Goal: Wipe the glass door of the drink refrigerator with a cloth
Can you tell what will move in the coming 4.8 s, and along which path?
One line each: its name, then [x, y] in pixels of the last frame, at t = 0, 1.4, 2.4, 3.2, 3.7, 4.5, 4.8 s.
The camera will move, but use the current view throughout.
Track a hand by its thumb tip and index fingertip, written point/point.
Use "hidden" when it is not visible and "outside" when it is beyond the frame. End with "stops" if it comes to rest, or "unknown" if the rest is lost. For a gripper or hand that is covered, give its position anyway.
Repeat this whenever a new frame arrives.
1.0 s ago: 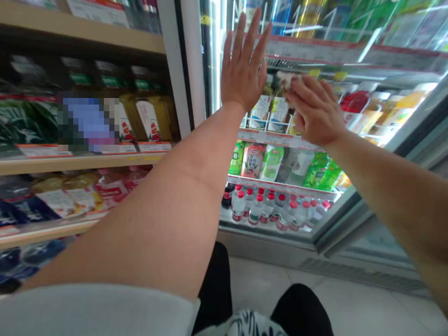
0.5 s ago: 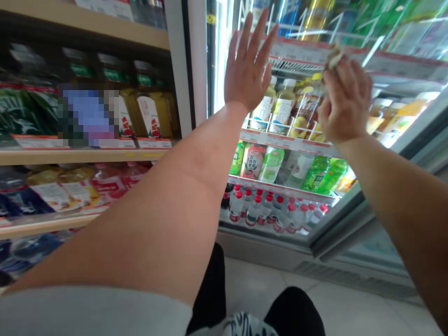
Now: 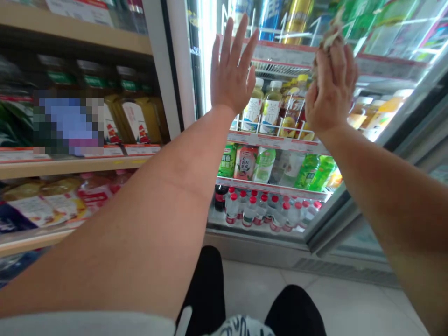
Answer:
small beige cloth: [330, 40] [327, 22] [304, 46] [270, 94] [252, 126] [278, 117] [312, 63]
right hand: [311, 91]/[314, 56] [307, 77]/[310, 37] [298, 91]/[295, 60] [276, 124]/[267, 101] [265, 147]/[250, 133] [279, 140]/[272, 119] [295, 111]/[294, 81]

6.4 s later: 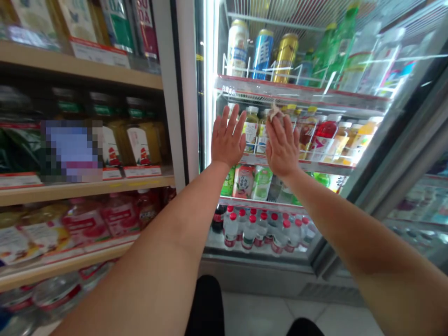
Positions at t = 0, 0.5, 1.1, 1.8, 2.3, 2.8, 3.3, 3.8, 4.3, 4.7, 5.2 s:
small beige cloth: [275, 112] [318, 84] [312, 97] [361, 108] [280, 127] [277, 129] [263, 125] [267, 125] [275, 112] [257, 138] [300, 84]
right hand: [269, 143]/[266, 120] [305, 118]/[306, 93] [291, 127]/[301, 104] [338, 132]/[349, 113] [272, 154]/[270, 133] [275, 155]/[271, 135] [264, 152]/[257, 133] [266, 152]/[259, 133] [270, 142]/[265, 121] [258, 160]/[250, 142] [285, 115]/[289, 93]

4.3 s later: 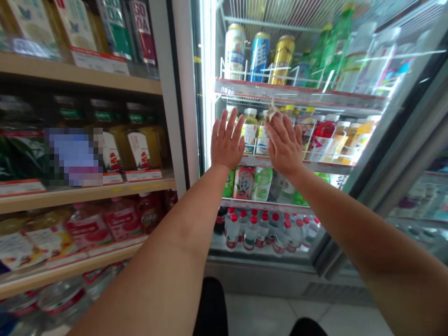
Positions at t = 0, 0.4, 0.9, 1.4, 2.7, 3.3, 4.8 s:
small beige cloth: [273, 114] [256, 140] [297, 87] [241, 107] [260, 114] [231, 104] [262, 158]
left hand: [241, 138]/[245, 116] [241, 137]/[244, 116] [242, 138]/[244, 117] [251, 144]/[243, 118] [255, 135]/[268, 118] [233, 133]/[242, 113] [257, 165]/[275, 160]
right hand: [269, 144]/[264, 123] [258, 161]/[249, 145] [283, 117]/[286, 95] [242, 134]/[239, 107] [295, 150]/[295, 130] [296, 150]/[296, 130] [300, 150]/[303, 128]

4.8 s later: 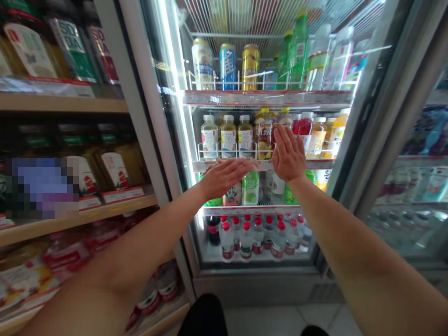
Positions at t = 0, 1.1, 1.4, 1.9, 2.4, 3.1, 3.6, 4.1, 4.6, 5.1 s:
small beige cloth: [238, 164] [226, 133] [232, 171] [216, 171] [203, 152] [234, 156] [245, 180] [246, 156] [242, 138] [234, 137]
left hand: [235, 171]/[251, 165] [220, 153]/[234, 143] [220, 178]/[235, 176] [204, 179]/[221, 177] [196, 167]/[212, 160] [222, 166]/[240, 160] [238, 187]/[252, 184] [237, 170]/[253, 165] [234, 160]/[249, 148] [229, 162]/[243, 149]

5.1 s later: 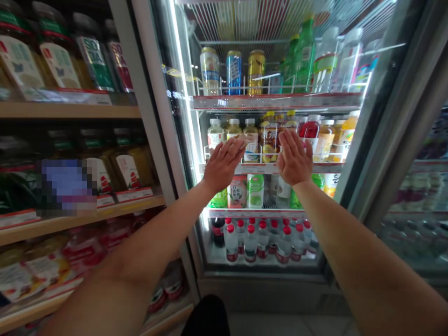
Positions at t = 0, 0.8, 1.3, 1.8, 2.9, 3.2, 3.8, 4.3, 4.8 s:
small beige cloth: [239, 140] [236, 137] [237, 132] [250, 158] [253, 153] [255, 141] [256, 144] [258, 168] [258, 177]
left hand: [234, 164]/[248, 152] [232, 159]/[246, 149] [233, 155]/[247, 143] [238, 171]/[252, 165] [246, 169]/[260, 160] [248, 149]/[265, 142] [240, 160]/[257, 151] [249, 178]/[261, 174] [250, 182]/[262, 180]

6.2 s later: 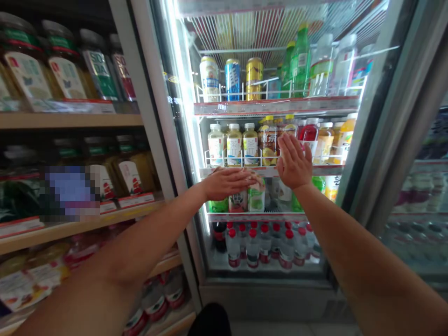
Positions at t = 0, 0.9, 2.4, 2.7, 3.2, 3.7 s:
small beige cloth: [250, 178] [226, 167] [232, 191] [231, 179] [253, 166] [284, 149]
left hand: [239, 186]/[254, 186] [215, 178]/[230, 175] [220, 195]/[235, 194] [220, 191]/[233, 183] [243, 183]/[255, 171] [285, 170]/[292, 147]

